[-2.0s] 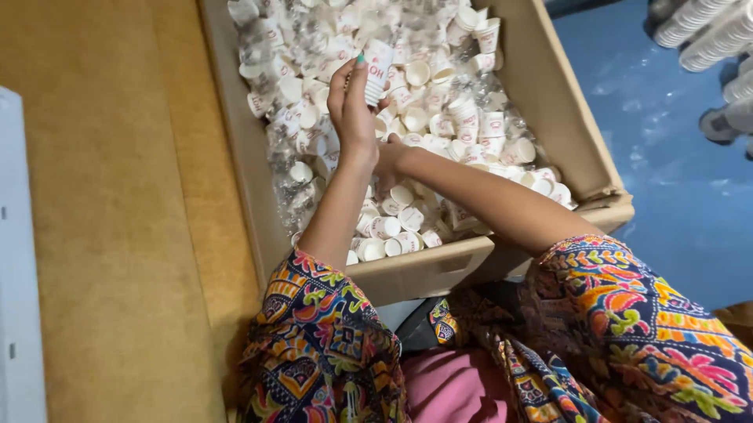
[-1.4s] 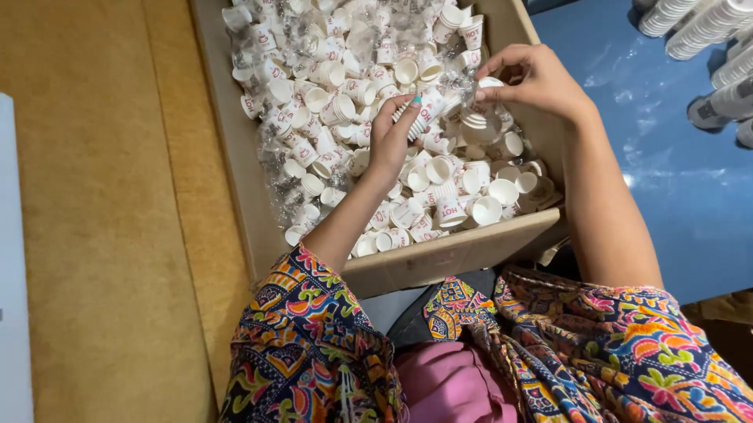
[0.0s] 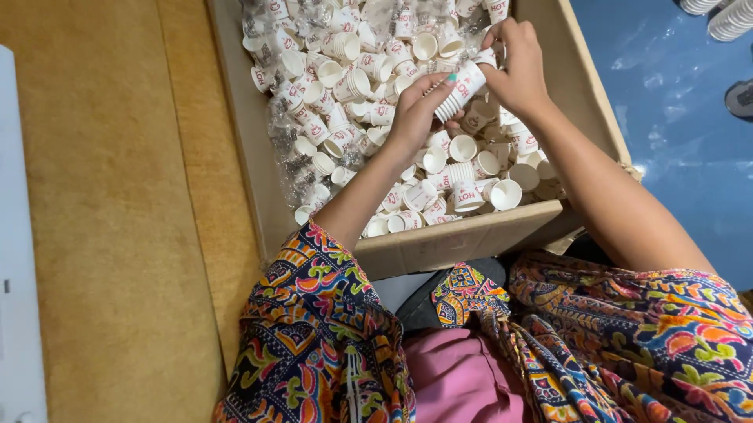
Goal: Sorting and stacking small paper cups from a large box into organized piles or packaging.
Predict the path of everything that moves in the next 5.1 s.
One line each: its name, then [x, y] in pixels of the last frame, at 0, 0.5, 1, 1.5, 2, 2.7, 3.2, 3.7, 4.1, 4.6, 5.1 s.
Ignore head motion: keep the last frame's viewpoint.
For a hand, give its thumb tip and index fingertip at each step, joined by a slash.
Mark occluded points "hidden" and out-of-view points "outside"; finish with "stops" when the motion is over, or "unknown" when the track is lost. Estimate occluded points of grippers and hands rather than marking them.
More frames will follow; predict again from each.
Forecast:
tall stack of white paper cups: [460, 92] [450, 86] [449, 84] [449, 103] [458, 99] [436, 75] [442, 87] [454, 117] [463, 118] [463, 119] [440, 93]
white paper cup with red print: hidden hidden hidden [486, 44] [472, 55] hidden hidden hidden hidden hidden hidden
small bunch of white paper cups: hidden hidden hidden hidden hidden hidden [483, 88] [482, 115] [503, 72] [486, 46] hidden
left hand: [444, 79]/[451, 74] [440, 79]/[445, 76] [445, 78]/[450, 76] [455, 82]/[451, 90] [457, 85]/[455, 86] [430, 63]/[439, 75] [435, 74]/[441, 81] [455, 89]/[460, 100] [460, 99]/[462, 110] [459, 103]/[458, 104] [446, 77]/[445, 79]
right hand: [477, 70]/[487, 52] [468, 67]/[463, 43] [479, 97]/[463, 83] [485, 69]/[474, 58] [490, 69]/[495, 75] [464, 132]/[447, 103] [485, 94]/[462, 71] [483, 112]/[446, 87] [499, 71]/[493, 56] [489, 62]/[475, 38] [471, 78]/[462, 38]

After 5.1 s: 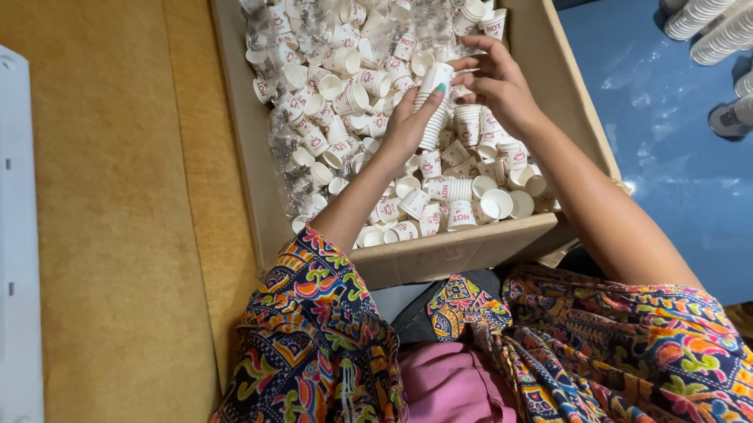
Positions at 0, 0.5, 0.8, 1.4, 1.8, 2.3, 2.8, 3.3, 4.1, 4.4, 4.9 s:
tall stack of white paper cups: [433, 105] [428, 103] [441, 118] [440, 112] [438, 107] [459, 123] [456, 119] [446, 107] [452, 111] [444, 104] [445, 98]
few nested white paper cups: hidden hidden hidden hidden [472, 97] [504, 60] hidden hidden hidden hidden hidden
white paper cup with red print: hidden hidden hidden hidden hidden hidden hidden hidden [479, 51] [459, 60] hidden
left hand: [439, 90]/[438, 92] [433, 88]/[434, 96] [449, 105]/[445, 104] [442, 100]/[438, 99] [438, 94]/[441, 98] [457, 111]/[464, 111] [458, 117]/[456, 114] [451, 104]/[447, 89] [457, 110]/[451, 91] [448, 102]/[437, 77] [445, 97]/[434, 72]
right hand: [463, 91]/[454, 53] [461, 131]/[466, 114] [484, 94]/[477, 66] [471, 121]/[459, 104] [464, 124]/[476, 74] [526, 29]/[483, 59] [480, 63]/[459, 82] [471, 143]/[471, 129] [503, 53]/[487, 45] [500, 66]/[490, 37] [469, 138]/[472, 114]

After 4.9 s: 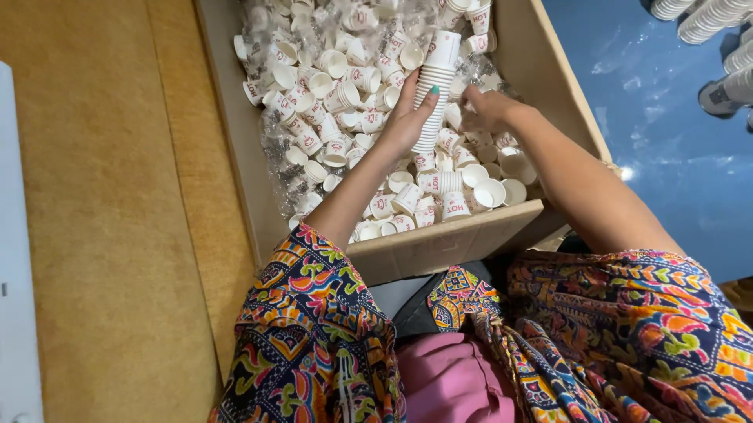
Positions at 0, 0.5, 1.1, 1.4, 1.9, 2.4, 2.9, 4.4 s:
tall stack of white paper cups: [434, 92] [444, 107] [439, 101] [437, 102] [453, 76] [737, 110] [692, 183] outside
clear plastic sleeve: hidden hidden hidden hidden hidden hidden [454, 58] [740, 112]
left hand: [434, 91]/[422, 66] [442, 102]/[432, 75] [441, 104]/[429, 77] [443, 101]/[427, 70] [454, 99]/[430, 57] [433, 100]/[417, 75] [451, 101]/[464, 71] [691, 117]/[705, 114]
right hand: [462, 131]/[464, 106] [475, 60]/[487, 58] [484, 50]/[478, 36] [482, 65]/[479, 19] [446, 139]/[450, 60] [623, 139]/[685, 88] [611, 190]/[650, 166] [741, 159]/[743, 147]

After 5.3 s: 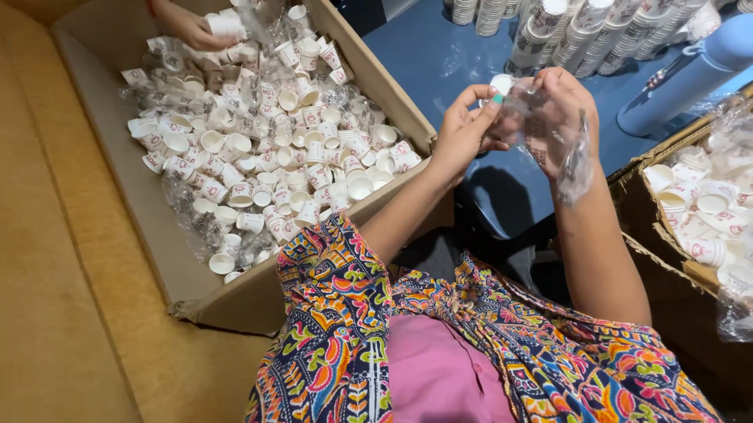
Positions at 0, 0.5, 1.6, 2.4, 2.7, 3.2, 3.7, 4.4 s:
tall stack of white paper cups: [497, 103] [497, 103] [497, 103] [495, 110] [490, 123] [539, 171] [535, 167] [519, 171]
clear plastic sleeve: [553, 132] [503, 144] [534, 80] [495, 114] [482, 134] [531, 182] [528, 177] [517, 177]
left hand: [497, 100]/[501, 94] [485, 94]/[497, 95] [477, 73]/[478, 84] [485, 113]/[476, 121] [495, 118]/[487, 117] [481, 106]/[487, 112] [527, 123]/[524, 117] [500, 115]/[502, 113]
right hand: [556, 71]/[544, 82] [539, 81]/[518, 81] [530, 69]/[527, 83] [518, 109]/[518, 121] [528, 101]/[512, 118] [561, 89]/[537, 113] [583, 74]/[569, 84] [532, 98]/[542, 95]

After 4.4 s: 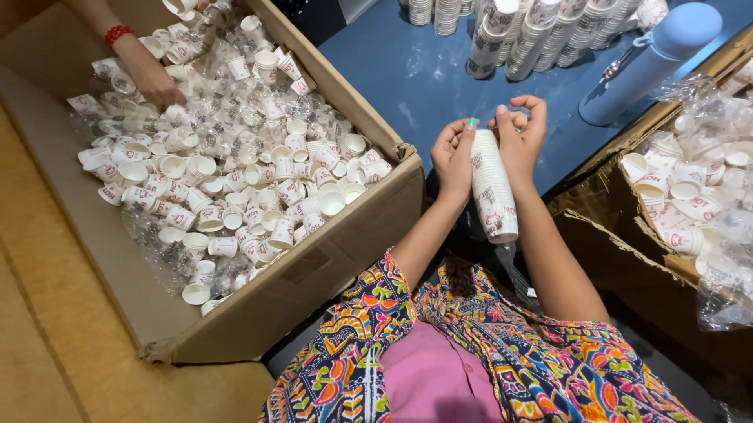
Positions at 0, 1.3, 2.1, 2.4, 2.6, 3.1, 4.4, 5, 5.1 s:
tall stack of white paper cups: [492, 186] [480, 82] stops
clear plastic sleeve: [492, 186] [480, 82] stops
short stack of white paper cups: hidden hidden hidden hidden hidden [224, 161] [229, 162] [262, 150] [279, 133]
left hand: [470, 124]/[472, 121] [266, 207]/[258, 211] [300, 235]/[307, 222] [276, 191]/[266, 175] [240, 159]/[238, 156] [223, 152]/[223, 154] [226, 156]/[226, 155] [254, 145]/[253, 144] [274, 136]/[269, 136]
right hand: [500, 106]/[511, 102] [454, 130]/[487, 105] [298, 191]/[295, 180] [268, 155]/[266, 130] [239, 134]/[259, 134] [281, 191]/[286, 179] [298, 167]/[285, 149] [288, 143]/[292, 129] [291, 136]/[295, 119]

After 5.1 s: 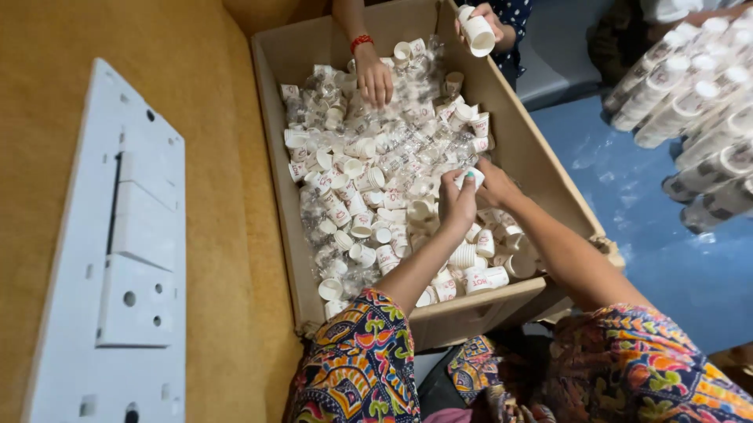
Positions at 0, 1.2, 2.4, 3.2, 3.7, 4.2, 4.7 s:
short stack of white paper cups: [469, 180] [461, 170] [461, 170] [477, 166] [460, 152] [464, 154] [466, 156]
left hand: [467, 180]/[457, 177] [476, 174]/[455, 165] [466, 172]/[454, 166] [479, 169]/[467, 175] [469, 159]/[449, 152] [472, 160]/[453, 154] [472, 161]/[458, 159]
right hand: [466, 184]/[475, 172] [479, 161]/[460, 160] [474, 185]/[478, 158] [492, 177]/[468, 152] [473, 192]/[465, 173] [482, 245]/[470, 227] [488, 163]/[489, 149]

